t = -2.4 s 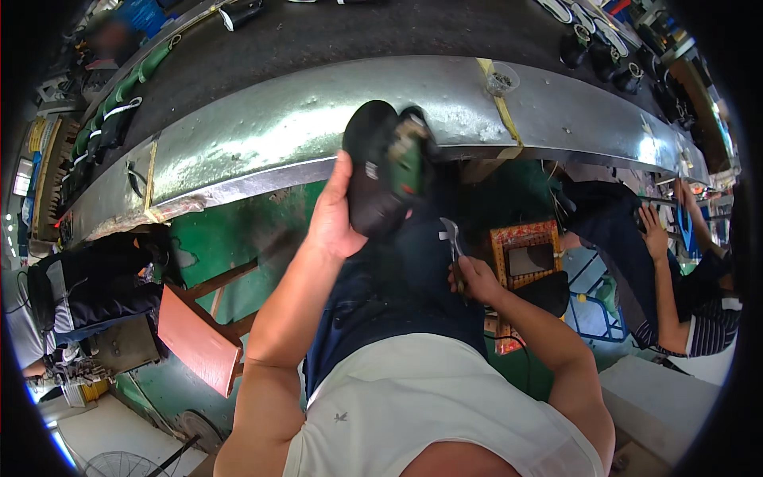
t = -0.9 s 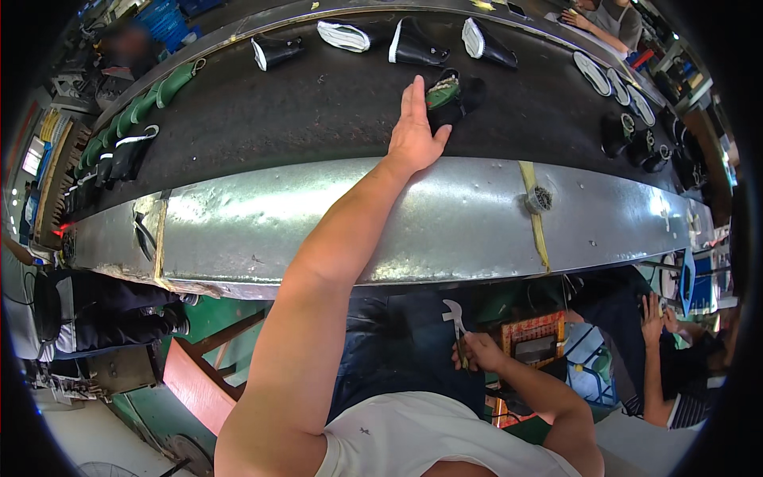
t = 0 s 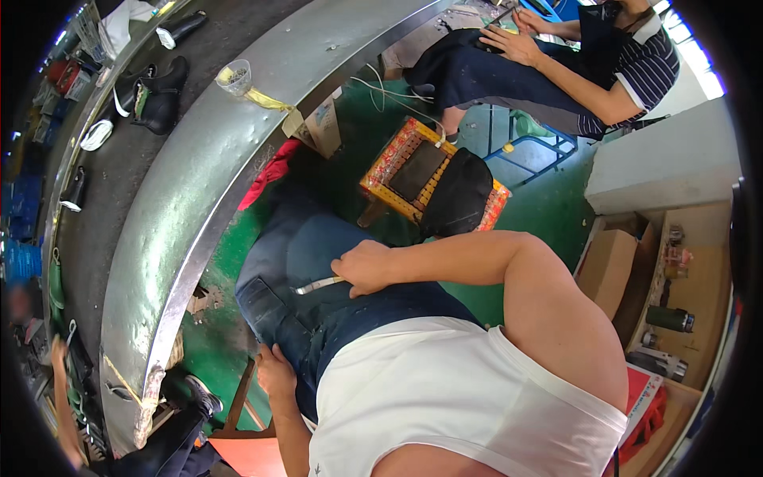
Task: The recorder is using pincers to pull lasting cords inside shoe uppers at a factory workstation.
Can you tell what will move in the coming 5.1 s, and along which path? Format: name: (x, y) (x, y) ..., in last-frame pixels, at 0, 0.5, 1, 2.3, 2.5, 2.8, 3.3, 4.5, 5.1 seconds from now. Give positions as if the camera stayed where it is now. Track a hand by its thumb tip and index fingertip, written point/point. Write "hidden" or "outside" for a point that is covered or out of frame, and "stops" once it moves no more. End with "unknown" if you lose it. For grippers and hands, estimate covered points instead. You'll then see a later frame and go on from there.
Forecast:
metal lasting pincers: (322, 284) (376, 282) (342, 197) (320, 226) (326, 242) (325, 245) (327, 243) (326, 244) (334, 235)
left hand: (275, 347)/(262, 347) (283, 385)/(280, 388) (268, 338)/(285, 338) (284, 332)/(259, 319) (289, 327)/(265, 313) stops
right hand: (353, 288)/(348, 271) (405, 292)/(404, 280) (348, 222)/(354, 210) (343, 238)/(341, 219) (344, 253)/(340, 236) (341, 251)/(338, 233) (343, 250)/(340, 232) (343, 251)/(340, 235) (350, 245)/(343, 225)

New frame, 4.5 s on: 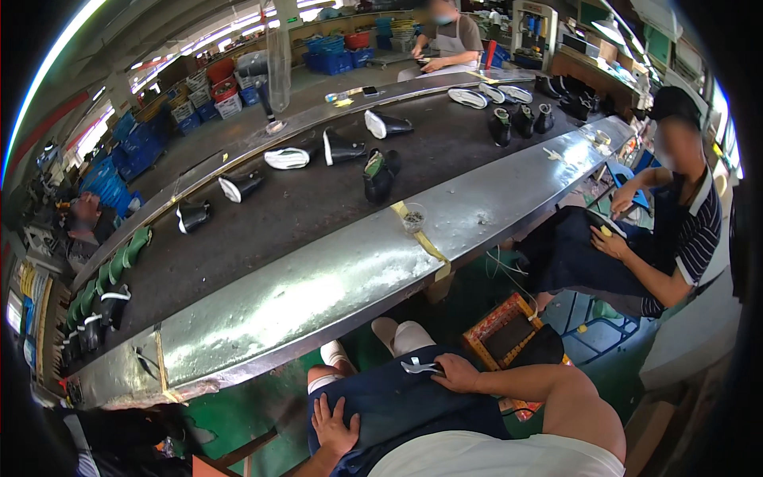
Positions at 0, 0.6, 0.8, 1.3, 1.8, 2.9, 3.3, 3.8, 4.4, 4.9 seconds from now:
metal lasting pincers: (422, 367) (432, 363) (433, 362) (433, 362) (435, 360) hidden hidden (421, 367) (408, 348) (388, 362)
black shoe upper with white insole: (193, 216) (193, 216) (193, 216) (193, 216) (193, 216) (193, 216) (190, 194) (104, 285) (397, 390) (395, 401)
right hand: (433, 378)/(436, 365) (441, 375)/(443, 358) (441, 375)/(443, 358) (441, 375)/(443, 358) (443, 372)/(444, 356) (444, 351)/(439, 340) (429, 355)/(428, 340) (428, 379)/(429, 362) (402, 380)/(402, 360) (403, 373)/(395, 354)

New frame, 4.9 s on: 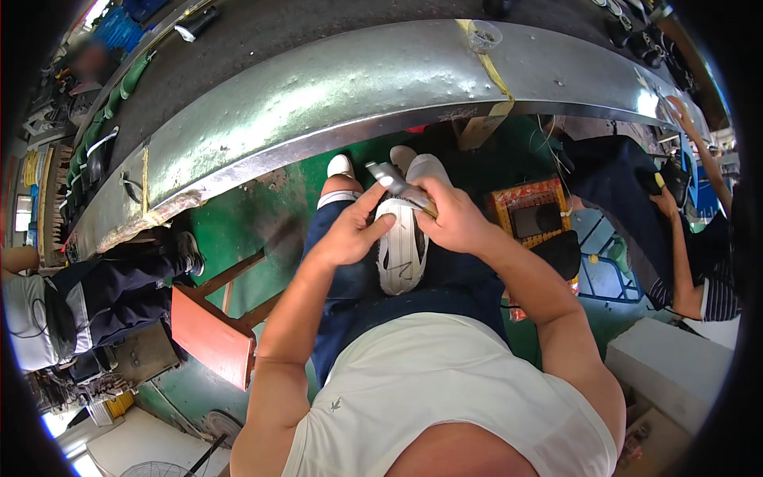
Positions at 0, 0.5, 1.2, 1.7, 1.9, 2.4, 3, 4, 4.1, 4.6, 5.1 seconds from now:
metal lasting pincers: (405, 191) (437, 199) (427, 221) (420, 185) (409, 181) (401, 180) hidden (451, 210) (450, 233) (434, 223) (431, 221)
black shoe upper with white insole: (401, 244) (395, 236) (395, 236) (416, 236) (404, 237) (400, 236) (392, 233) (421, 233) (420, 230) (419, 224) (416, 214)
left hand: (391, 220)/(392, 179) (390, 201)/(385, 176) (382, 199)/(382, 179) (404, 265)/(399, 209) (408, 267)/(391, 206) (408, 264)/(393, 213) (315, 223)/(347, 188) (404, 235)/(400, 229) (403, 240)/(399, 238) (388, 218)/(391, 208) (406, 209)/(394, 191)
right hand: (419, 211)/(416, 183) (437, 225)/(442, 216) (433, 245)/(434, 244) (424, 203)/(402, 211) (414, 202)/(396, 212) (407, 203)/(397, 217) (470, 220)/(438, 221) (463, 241)/(459, 233) (470, 258)/(464, 243) (459, 248)/(473, 243) (441, 240)/(449, 238)

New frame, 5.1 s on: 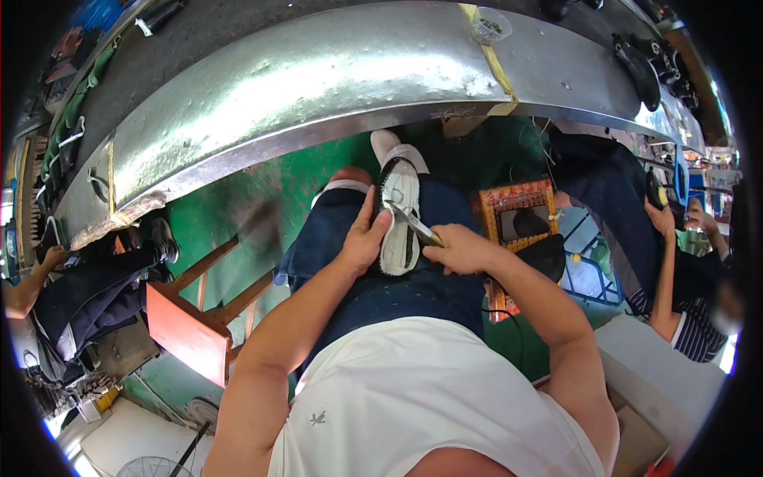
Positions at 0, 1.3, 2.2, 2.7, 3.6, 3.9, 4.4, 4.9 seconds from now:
metal lasting pincers: (415, 224) (418, 205) (472, 221) (444, 225) (410, 239) (406, 247) (424, 215) (433, 177)
black shoe upper with white insole: (398, 215) (403, 221) (400, 204) (395, 219) (394, 231) (394, 221) (398, 219) (398, 216)
left hand: (388, 210)/(375, 187) (400, 223)/(371, 191) (324, 174)/(380, 167) (407, 259)/(363, 210) (368, 235)/(375, 218) (361, 220)/(364, 211) (391, 233)/(379, 204) (397, 236)/(402, 206)
right hand: (424, 246)/(433, 242) (427, 218)/(435, 228) (475, 227)/(459, 241) (452, 251)/(449, 242) (445, 255)/(448, 247) (426, 263)/(429, 248) (445, 223)/(440, 208) (442, 221)/(447, 219)

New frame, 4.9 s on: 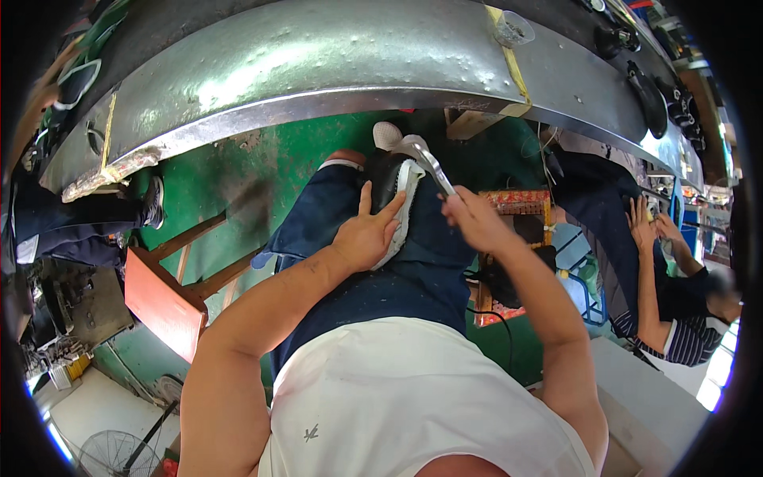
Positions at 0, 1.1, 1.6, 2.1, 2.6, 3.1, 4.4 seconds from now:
metal lasting pincers: (434, 169) (436, 161) (413, 205) (435, 214) (409, 249) (439, 249) (498, 126)
black shoe upper with white insole: (395, 205) (401, 205) (375, 239) (369, 241) (365, 250) (372, 249) (231, 41)
left hand: (391, 225)/(399, 195) (392, 246)/(366, 172) (391, 284)/(385, 217) (356, 281)/(346, 208) (349, 288)/(360, 219) (351, 286)/(364, 222) (194, 64)/(201, 42)
right hand: (438, 214)/(443, 214) (434, 184)/(416, 202) (394, 237)/(396, 221) (435, 250)/(436, 236) (451, 243)/(441, 214) (481, 249)/(476, 235) (489, 149)/(492, 140)

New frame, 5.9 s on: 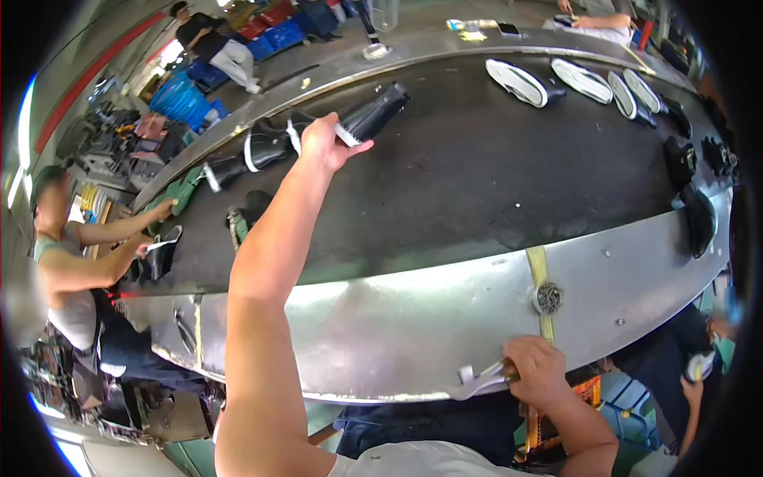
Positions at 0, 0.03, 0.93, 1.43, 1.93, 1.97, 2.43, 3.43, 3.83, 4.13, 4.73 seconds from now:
metal lasting pincers: (486, 379) (485, 379) (518, 409) (496, 438) (433, 463) (433, 464) (439, 437) (446, 424) (473, 447) (460, 460) (440, 449)
black shoe upper with white insole: (370, 116) (359, 112) (433, 464) (425, 458) outside outside (409, 467) (425, 459) (433, 457) (439, 454) (433, 453)
left hand: (335, 113)/(342, 112) (322, 114)/(329, 113) (427, 471)/(423, 430) (444, 429)/(445, 402) (400, 451)/(396, 423) (399, 451)/(395, 423) (408, 426)/(411, 409) (431, 430)/(436, 404) (423, 453)/(418, 425) (431, 462)/(422, 425) (409, 434)/(429, 422)
right hand: (511, 366)/(505, 356) (511, 364)/(506, 355) (504, 427)/(506, 422) (483, 463)/(484, 449) outside/(435, 475) outside/(434, 476) (445, 455)/(449, 451) (453, 446)/(462, 440) (470, 469)/(476, 463) outside/(472, 455) (460, 466)/(467, 457)

